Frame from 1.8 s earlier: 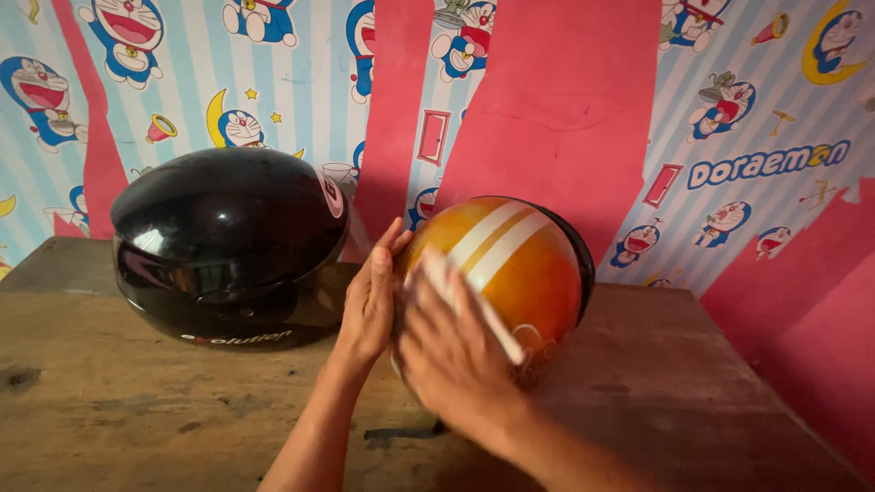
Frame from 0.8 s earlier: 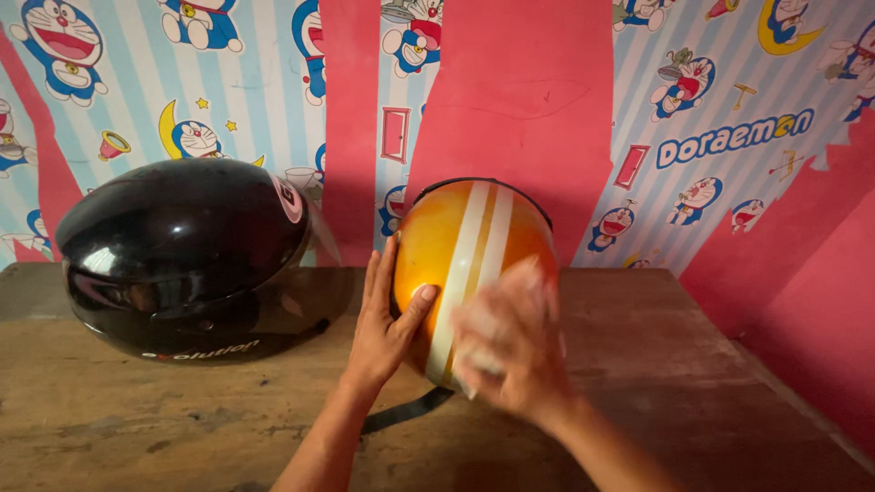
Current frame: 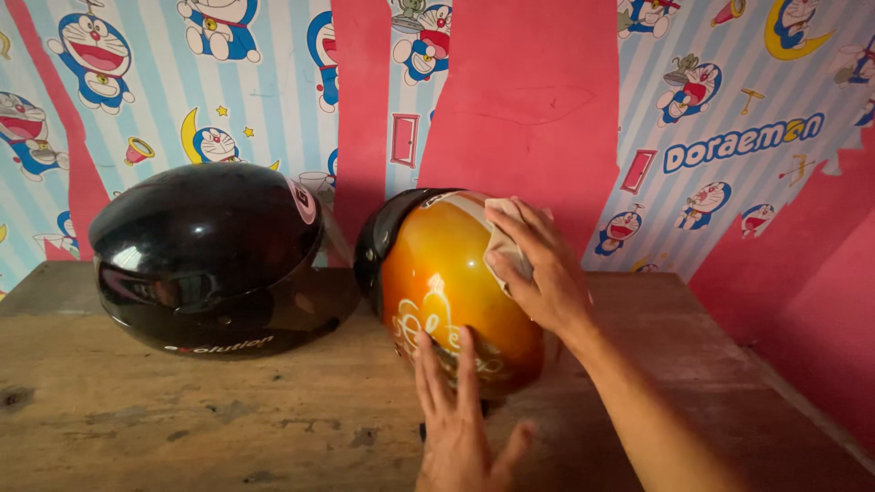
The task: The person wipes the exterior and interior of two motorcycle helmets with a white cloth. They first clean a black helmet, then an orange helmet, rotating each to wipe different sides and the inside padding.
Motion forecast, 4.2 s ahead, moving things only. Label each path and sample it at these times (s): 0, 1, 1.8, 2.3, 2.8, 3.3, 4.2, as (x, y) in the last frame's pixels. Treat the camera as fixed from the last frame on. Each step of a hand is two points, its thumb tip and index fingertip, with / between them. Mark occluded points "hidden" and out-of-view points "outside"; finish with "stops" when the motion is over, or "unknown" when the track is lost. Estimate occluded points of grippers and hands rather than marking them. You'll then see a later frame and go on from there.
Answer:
white cloth: (517, 251) (440, 358) (564, 369) (514, 360) (482, 379) (537, 321) (496, 264)
left hand: (525, 420)/(454, 332) (428, 246)/(405, 203) (496, 268)/(457, 220) (494, 268)/(463, 222) (483, 272)/(461, 227) (439, 364)/(392, 244) (442, 361)/(407, 252)
right hand: (489, 255)/(493, 210) (401, 389)/(391, 341) (584, 321)/(554, 304) (467, 381)/(456, 360) (445, 405)/(420, 377) (502, 346)/(506, 301) (450, 281)/(441, 240)

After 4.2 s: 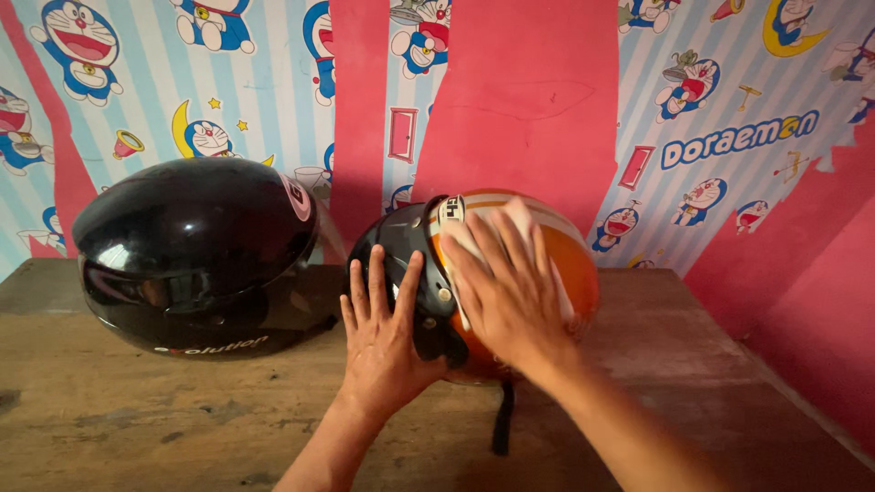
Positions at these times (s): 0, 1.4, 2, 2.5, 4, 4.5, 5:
white cloth: (506, 262) (505, 248) (521, 308) (527, 279) (573, 273) (590, 329) (547, 351)
left hand: (449, 360)/(416, 249) (451, 358)/(417, 256) (457, 359)/(417, 259) (457, 353)/(415, 258) (467, 375)/(453, 273) (437, 317)/(370, 254) (414, 310)/(337, 249)
right hand: (459, 278)/(450, 237) (460, 262)/(461, 219) (472, 336)/(479, 283) (475, 308)/(497, 250) (562, 273)/(578, 229) (611, 297)/(586, 287) (570, 308)/(544, 298)

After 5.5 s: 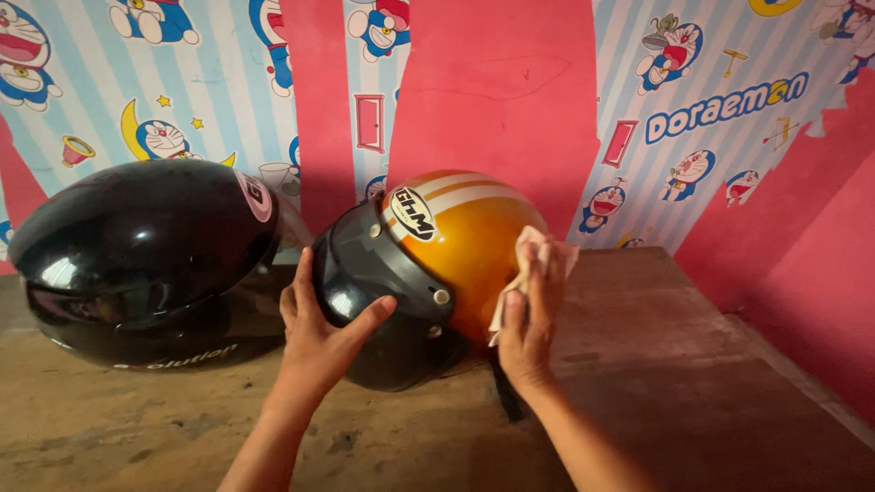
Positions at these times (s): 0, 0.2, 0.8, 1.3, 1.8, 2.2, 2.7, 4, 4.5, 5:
orange helmet with white stripes: (435, 277) (432, 278) (441, 290) (445, 290) (438, 297) (444, 290) (439, 294) (444, 289) (441, 295) (440, 303)
white cloth: (530, 276) (537, 296) (538, 267) (421, 231) (429, 320) (385, 297) (378, 335) (447, 328) (547, 272) (554, 305)
left hand: (388, 307)/(299, 250) (388, 307)/(298, 251) (372, 303)/(311, 262) (379, 306)/(328, 266) (321, 292)/(320, 280) (318, 295)/(339, 294) (279, 299)/(346, 294) (315, 305)/(342, 308) (315, 303)/(352, 305) (331, 327)/(326, 298)
right hand: (516, 294)/(527, 245) (553, 276)/(561, 237) (555, 266)/(549, 231) (362, 253)/(360, 227) (433, 343)/(405, 314) (332, 327)/(321, 274) (341, 403)/(320, 362) (416, 365)/(399, 327) (539, 285)/(552, 244) (549, 276)/(524, 272)

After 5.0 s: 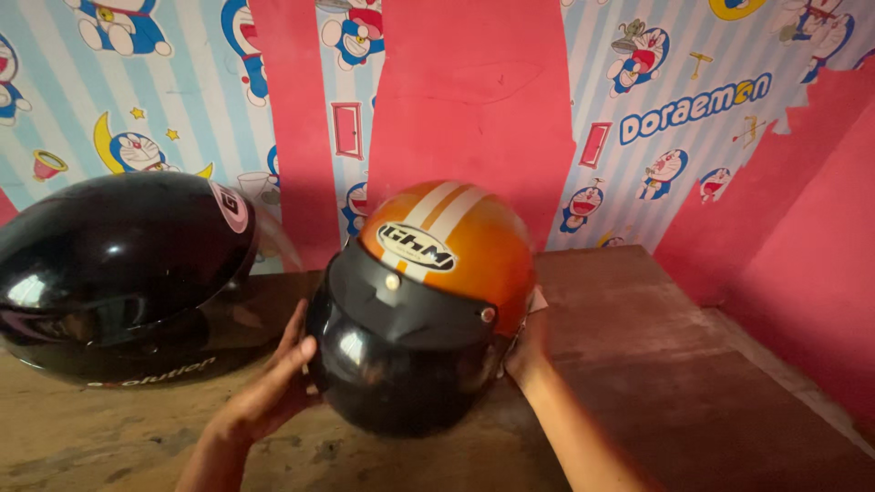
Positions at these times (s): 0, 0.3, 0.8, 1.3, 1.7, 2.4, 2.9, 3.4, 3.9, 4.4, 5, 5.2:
white cloth: (535, 303) (508, 251) (457, 253) (385, 289) (367, 290) (444, 369) (483, 331) (467, 350) (512, 324) (528, 311) (513, 303) (513, 305)
left hand: (309, 335)/(306, 306) (361, 389)/(327, 323) (387, 376)/(323, 331) (393, 382)/(326, 329) (347, 390)/(340, 351) (341, 355)/(349, 340) (356, 361)/(353, 353) (388, 369)/(376, 361) (397, 371)/(385, 362) (435, 399)/(415, 374) (417, 420)/(395, 396) (359, 276)/(328, 247)
right hand: (528, 275)/(505, 272) (502, 248)/(502, 211) (414, 274)/(403, 231) (329, 350)/(318, 304) (320, 363)/(337, 330) (411, 426)/(392, 395) (484, 362)/(480, 311) (449, 384)/(444, 337) (510, 329)/(516, 283) (528, 304)/(522, 264) (505, 322)/(501, 277) (500, 323)/(495, 282)

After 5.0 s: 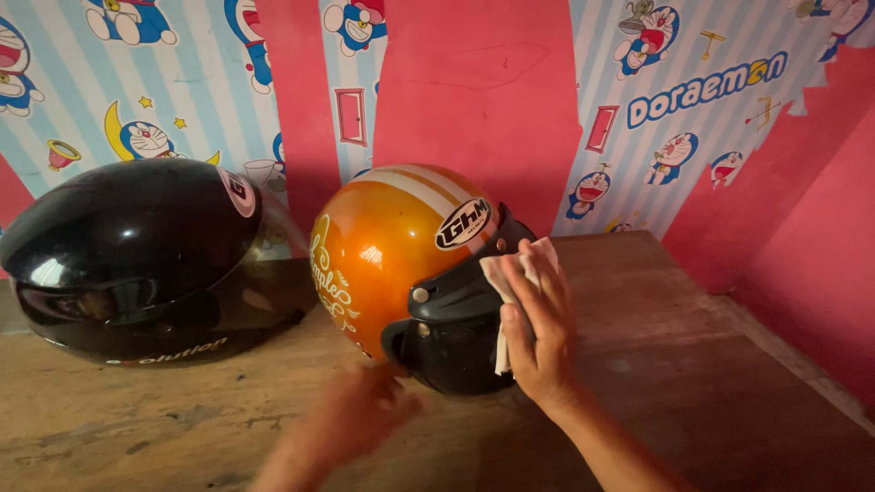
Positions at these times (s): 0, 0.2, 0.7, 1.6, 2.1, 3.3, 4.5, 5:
orange helmet with white stripes: (431, 277) (432, 279) (433, 269) (426, 261) (428, 264) (422, 265) stops
white cloth: (518, 287) (519, 289) (540, 277) (503, 312) (477, 331) (429, 215) (411, 212) (394, 263)
left hand: (421, 400)/(400, 378) (367, 257)/(337, 229) (405, 261)/(355, 211) (404, 260)/(346, 209) (403, 267)/(341, 211) (360, 259)/(340, 219) (370, 263)/(346, 221) (346, 244)/(325, 193)
right hand: (510, 305)/(507, 260) (505, 307)/(501, 266) (537, 276)/(533, 241) (482, 335)/(491, 292) (457, 363)/(432, 349) (370, 234)/(363, 186) (376, 230)/(364, 181) (339, 302)/(326, 242)

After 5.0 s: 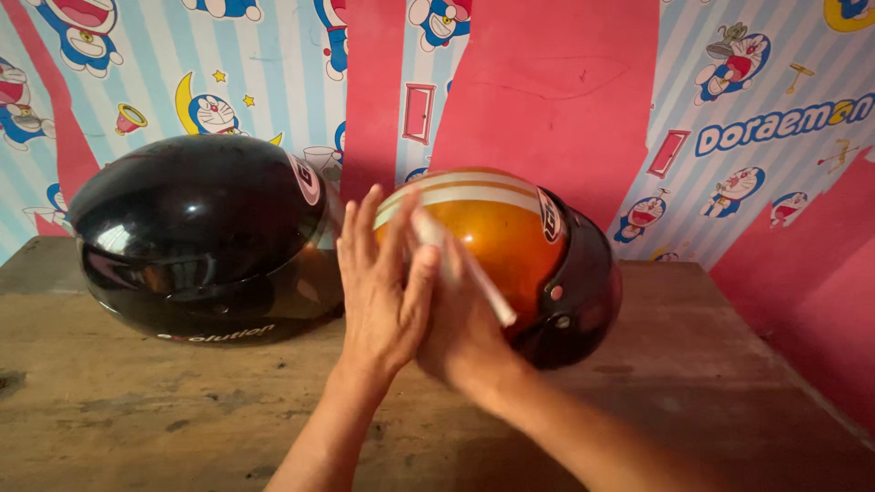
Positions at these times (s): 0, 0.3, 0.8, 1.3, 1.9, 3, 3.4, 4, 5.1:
white cloth: (462, 271) (465, 344) (469, 286) (452, 182) (426, 322) (434, 185) (503, 187) (499, 189) (568, 219)
left hand: (426, 248)/(407, 193) (430, 262)/(431, 220) (424, 272)/(419, 220) (425, 276)/(397, 211) (401, 255)/(374, 198) (413, 318)/(354, 266) (398, 276)/(362, 236) (471, 238)/(446, 188) (508, 210)/(483, 170)
right hand: (401, 305)/(396, 242) (433, 380)/(406, 351) (421, 341)/(416, 290) (426, 187)/(427, 174) (371, 349)/(360, 313) (413, 191)/(411, 198) (501, 193)/(501, 164) (493, 195)/(493, 156) (570, 208)/(555, 192)

